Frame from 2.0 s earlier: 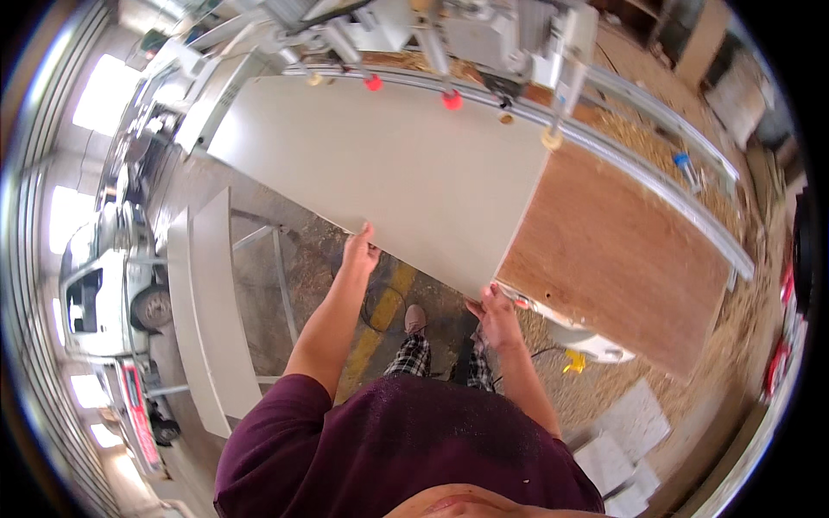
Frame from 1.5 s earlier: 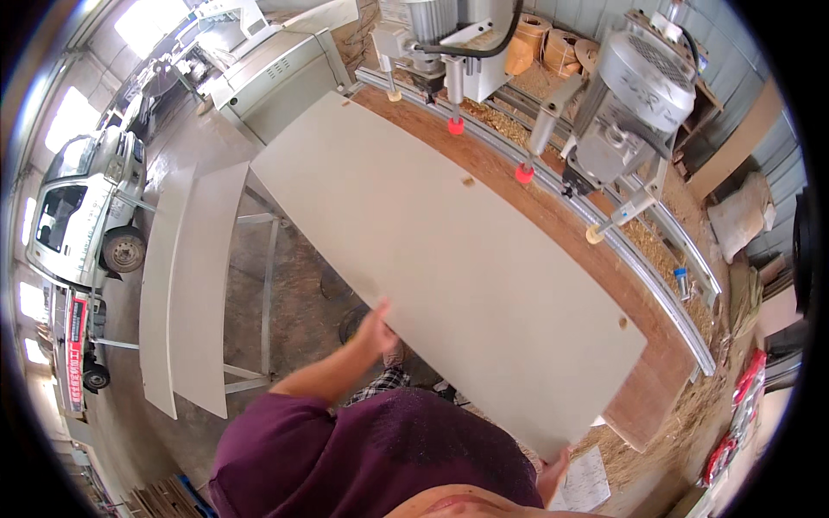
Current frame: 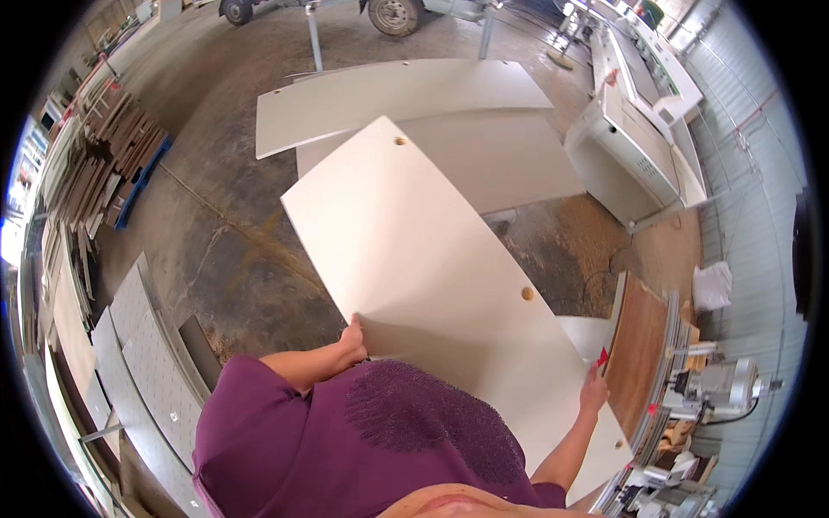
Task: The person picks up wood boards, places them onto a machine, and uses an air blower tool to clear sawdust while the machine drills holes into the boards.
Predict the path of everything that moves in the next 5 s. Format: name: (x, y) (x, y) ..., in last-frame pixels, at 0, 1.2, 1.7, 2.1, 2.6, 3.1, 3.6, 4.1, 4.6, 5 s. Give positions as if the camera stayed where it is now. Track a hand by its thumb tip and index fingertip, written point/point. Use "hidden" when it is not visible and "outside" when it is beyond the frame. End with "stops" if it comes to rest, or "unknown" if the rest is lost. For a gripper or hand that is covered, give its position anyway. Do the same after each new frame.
light grey laminated board: (447, 304) (447, 165) (460, 178) stops
light grey laminated board with printed film backing: (155, 369) (155, 369) (155, 369) (155, 369) (155, 369) (155, 369) (155, 369) (155, 369) (239, 437) (236, 427)
left hand: (354, 315)/(366, 325) (369, 279)/(373, 285) (343, 230)/(341, 240) (323, 63)/(373, 48) (199, 473)/outside unknown
right hand: (593, 365)/(590, 376) (484, 185)/(491, 171) (480, 251)/(488, 250) (447, 340)/(448, 349) (360, 452)/(356, 454) (263, 392)/(257, 386) (249, 407)/(248, 400) (213, 398)/(221, 398) (204, 398)/(207, 398) (174, 395)/(177, 394)

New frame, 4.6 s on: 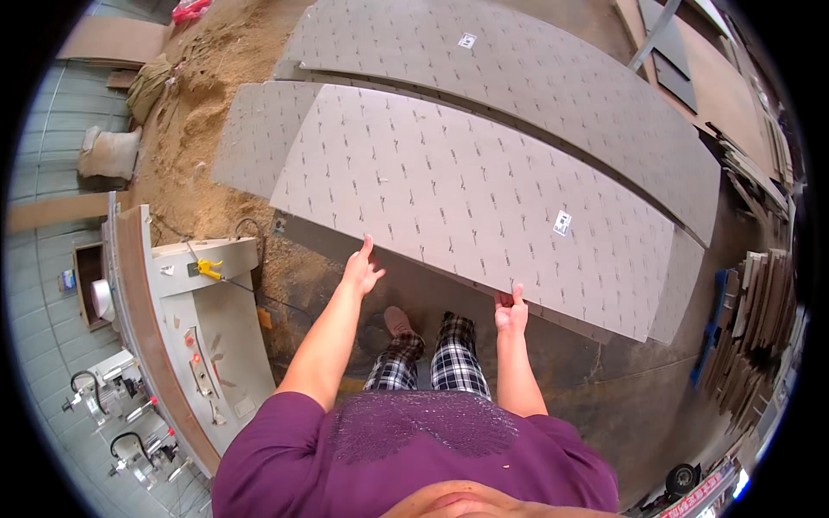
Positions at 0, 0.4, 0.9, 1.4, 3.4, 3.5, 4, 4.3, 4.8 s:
light grey laminated board with printed film backing: (466, 205) (458, 256) (475, 183) (447, 204) (138, 280) (170, 293) (199, 293) (193, 296) (189, 306)
left hand: (368, 238)/(376, 245) (361, 283)/(361, 277) (401, 181)/(412, 181) (422, 254)/(438, 262) (102, 375)/(104, 389) (110, 337)/(115, 347) (139, 311)/(141, 315) (154, 326)/(147, 321) (220, 410)/(213, 406)
right hand: (519, 288)/(515, 286) (539, 347)/(538, 342) (640, 238)/(650, 221) (611, 307)/(616, 291) (152, 268)/(174, 278) (173, 257)/(190, 277) (191, 273)/(205, 288) (174, 281)/(179, 287) (228, 277)/(235, 266)

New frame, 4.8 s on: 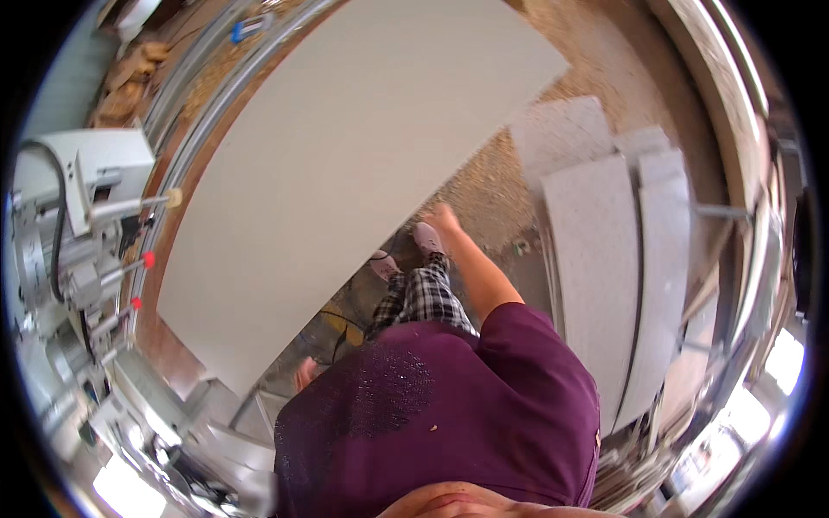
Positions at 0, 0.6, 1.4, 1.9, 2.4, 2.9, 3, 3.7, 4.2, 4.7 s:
light grey laminated board with printed film backing: (330, 181) (330, 181) (269, 229) (282, 195) (309, 153) (303, 146) (302, 145) (302, 150) (293, 164) (298, 153)
yellow air blow gun: hidden (411, 236) (288, 436) (290, 415) (283, 395) (270, 411) (268, 414) (266, 421) (288, 435) (269, 424)
left hand: (321, 372)/(306, 359) (348, 386)/(338, 379) (297, 431)/(299, 430) (302, 410)/(295, 403) (297, 389)/(286, 383) (285, 405)/(278, 396) (283, 408)/(277, 398) (282, 413)/(276, 403) (293, 430)/(291, 421) (278, 418)/(278, 410)
right hand: (425, 217)/(435, 210) (414, 222)/(412, 230) (302, 307)/(301, 312) (319, 258)/(315, 262) (350, 205)/(345, 209) (352, 195)/(347, 201) (350, 195)/(345, 201) (349, 197)/(345, 207) (362, 201)/(366, 202) (378, 177)/(378, 182)

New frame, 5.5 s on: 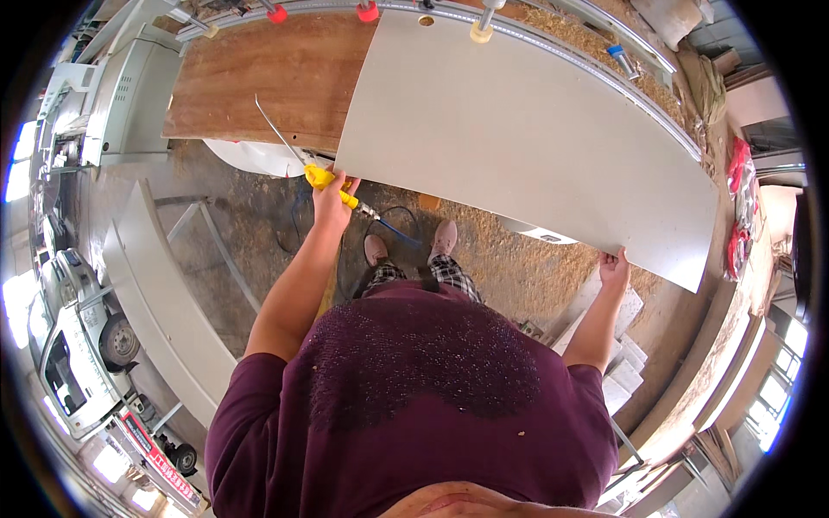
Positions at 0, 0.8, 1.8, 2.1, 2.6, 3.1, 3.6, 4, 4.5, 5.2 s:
light grey laminated board with printed film backing: (525, 136) (515, 144) (449, 125) (405, 108) (392, 101) (394, 100) (398, 102) (405, 106) (405, 106) (463, 129)
yellow air blow gun: (321, 179) (355, 193) (249, 193) (257, 177) (259, 221) (265, 241) (264, 249) (267, 260) (224, 278) (282, 248)
left hand: (344, 172)/(337, 165) (378, 184)/(373, 178) (264, 181)/(261, 181) (273, 168)/(272, 168) (272, 227)/(271, 217) (275, 249)/(273, 242) (276, 259)/(274, 254) (281, 269)/(280, 264) (239, 279)/(243, 276) (302, 256)/(303, 250)
right hand: (625, 247)/(618, 243) (625, 247)/(618, 246) (532, 228)/(525, 226) (442, 187)/(440, 186) (435, 169)/(433, 168) (441, 164)/(441, 163) (439, 165)/(435, 169) (432, 205)/(426, 210) (468, 223)/(461, 231) (603, 249)/(590, 245)

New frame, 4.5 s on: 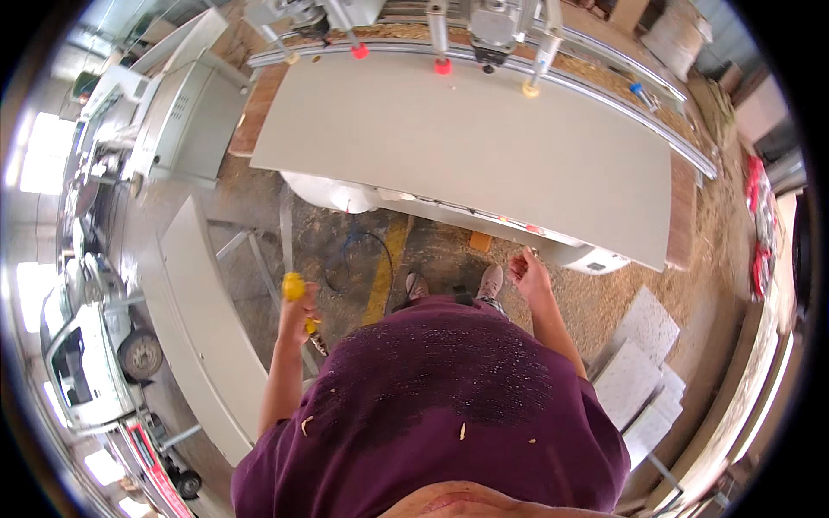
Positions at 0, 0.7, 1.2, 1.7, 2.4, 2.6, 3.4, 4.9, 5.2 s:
light grey laminated board with printed film backing: (473, 145) (519, 163) (467, 143) (391, 120) (362, 116) (363, 117) (367, 122) stops
yellow air blow gun: (294, 287) (372, 260) (393, 252) (353, 263) (330, 269) (327, 267) (324, 293) (597, 296) (572, 282)
left hand: (311, 290)/(314, 288) (382, 270)/(383, 265) (405, 263)/(404, 256) (369, 272)/(367, 265) (344, 278)/(345, 274) (345, 277)/(345, 275) (340, 299)/(338, 304) (440, 246)/(439, 251) (408, 206)/(420, 217)
right hand: (528, 251)/(521, 258) (643, 270)/(631, 268) (618, 260)/(611, 258) (516, 208)/(510, 206) (480, 191)/(474, 193) (480, 191)/(474, 195) (466, 239)/(460, 247) (604, 294)/(596, 296) (586, 285)/(574, 288)

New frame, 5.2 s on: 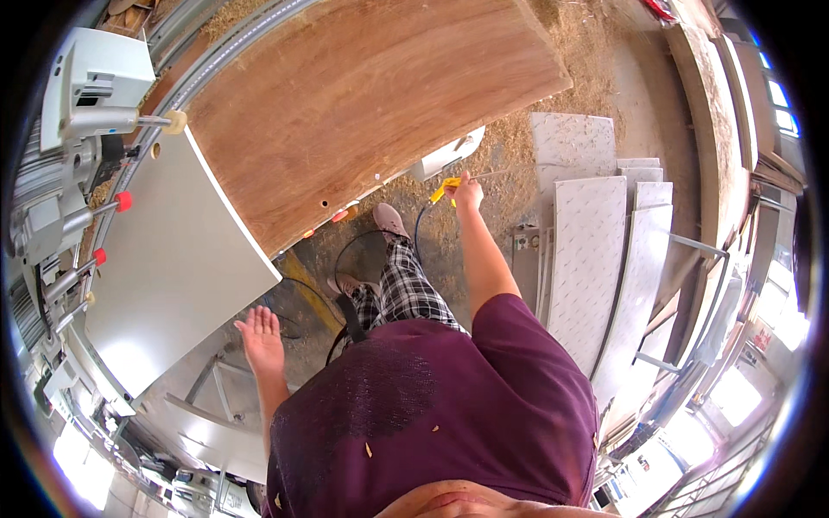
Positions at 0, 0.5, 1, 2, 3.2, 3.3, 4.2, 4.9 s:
light grey laminated board with printed film backing: (168, 265) (175, 271) (229, 280) (140, 308) (91, 245) (90, 244) (141, 261) (252, 260)
left hand: (234, 325)/(254, 308) (217, 323)/(223, 316) (278, 330)/(283, 312) (166, 438)/(149, 412) (74, 389)/(68, 401) (74, 389)/(67, 400) (138, 448)/(122, 402) (254, 349)/(260, 344)
right hand: (466, 172)/(458, 183) (434, 190)/(432, 196) (447, 218)/(449, 212) (181, 358)/(146, 345) unknown

